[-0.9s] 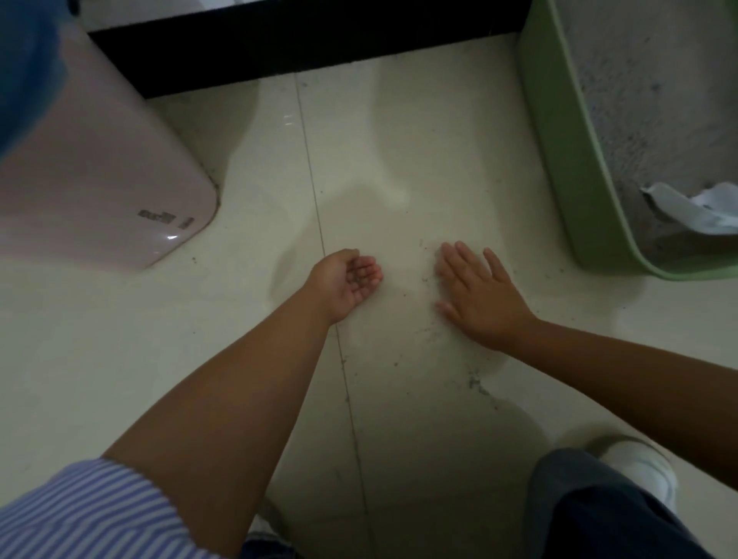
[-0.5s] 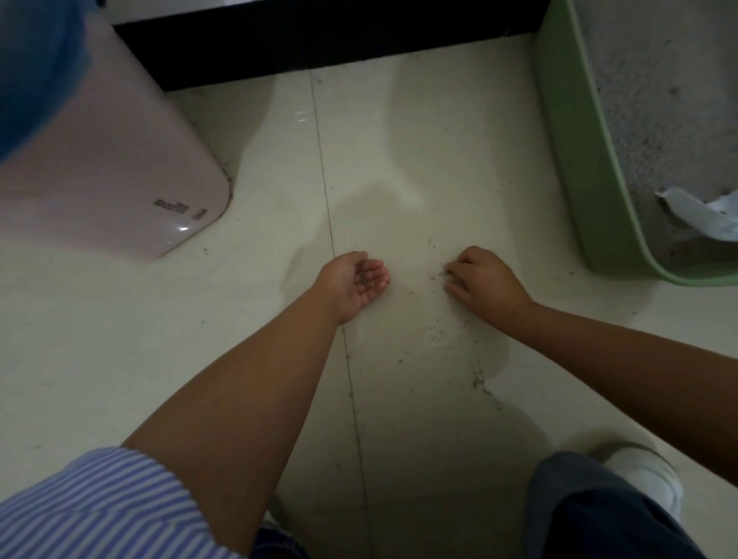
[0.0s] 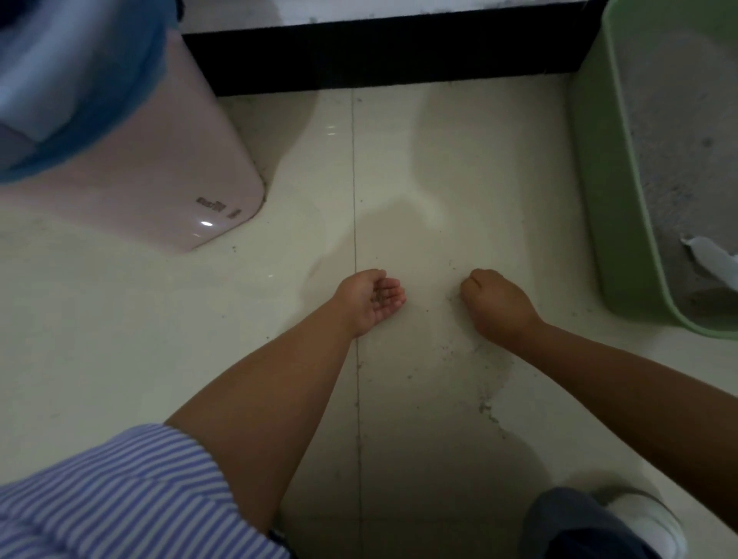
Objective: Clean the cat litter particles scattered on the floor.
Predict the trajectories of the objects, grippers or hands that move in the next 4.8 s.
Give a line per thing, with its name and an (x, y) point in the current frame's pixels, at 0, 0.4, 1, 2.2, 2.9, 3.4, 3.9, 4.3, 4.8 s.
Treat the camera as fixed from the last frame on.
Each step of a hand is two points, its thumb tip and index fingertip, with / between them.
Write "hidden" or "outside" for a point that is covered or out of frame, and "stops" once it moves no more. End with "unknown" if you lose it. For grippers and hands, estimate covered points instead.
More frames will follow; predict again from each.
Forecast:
gray cat litter particles: (378, 301) (390, 300) (393, 295) (410, 300) (389, 301) (401, 309) (388, 309) stops
left hand: (384, 275)/(399, 286) (392, 272)/(416, 286) (398, 272)/(413, 284) (415, 277)/(435, 293) (395, 279)/(413, 291) (405, 285)/(424, 303) (394, 285)/(409, 301) stops
right hand: (500, 343)/(487, 320) (456, 262)/(446, 272) (476, 313)/(474, 307) (489, 269)/(470, 267) (501, 337)/(490, 319) (476, 268)/(469, 269) (470, 293)/(465, 291) (502, 356)/(480, 327) (472, 287)/(457, 284)

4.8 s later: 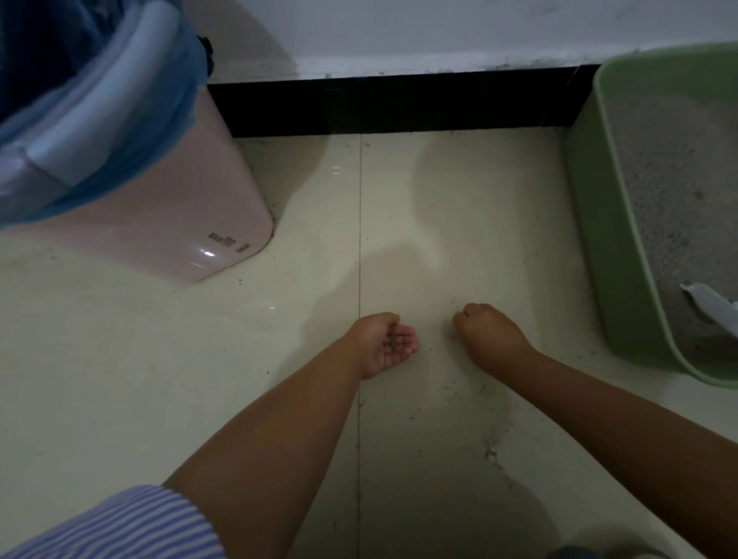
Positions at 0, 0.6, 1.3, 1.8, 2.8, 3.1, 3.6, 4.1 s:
gray cat litter particles: (390, 343) (391, 343) (393, 346) (394, 345) (396, 342) (383, 307) hidden hidden
left hand: (395, 321)/(412, 339) (395, 319)/(412, 337) (399, 324)/(416, 344) (399, 322)/(415, 344) (396, 315)/(420, 336) (387, 282)/(405, 295) outside (48, 41)/(34, 4)
right hand: (476, 326)/(460, 322) (476, 324)/(463, 317) (461, 342)/(464, 350) (478, 328)/(480, 331) (438, 319)/(427, 316) (465, 289)/(449, 281) outside/(319, 9) (111, 26)/outside

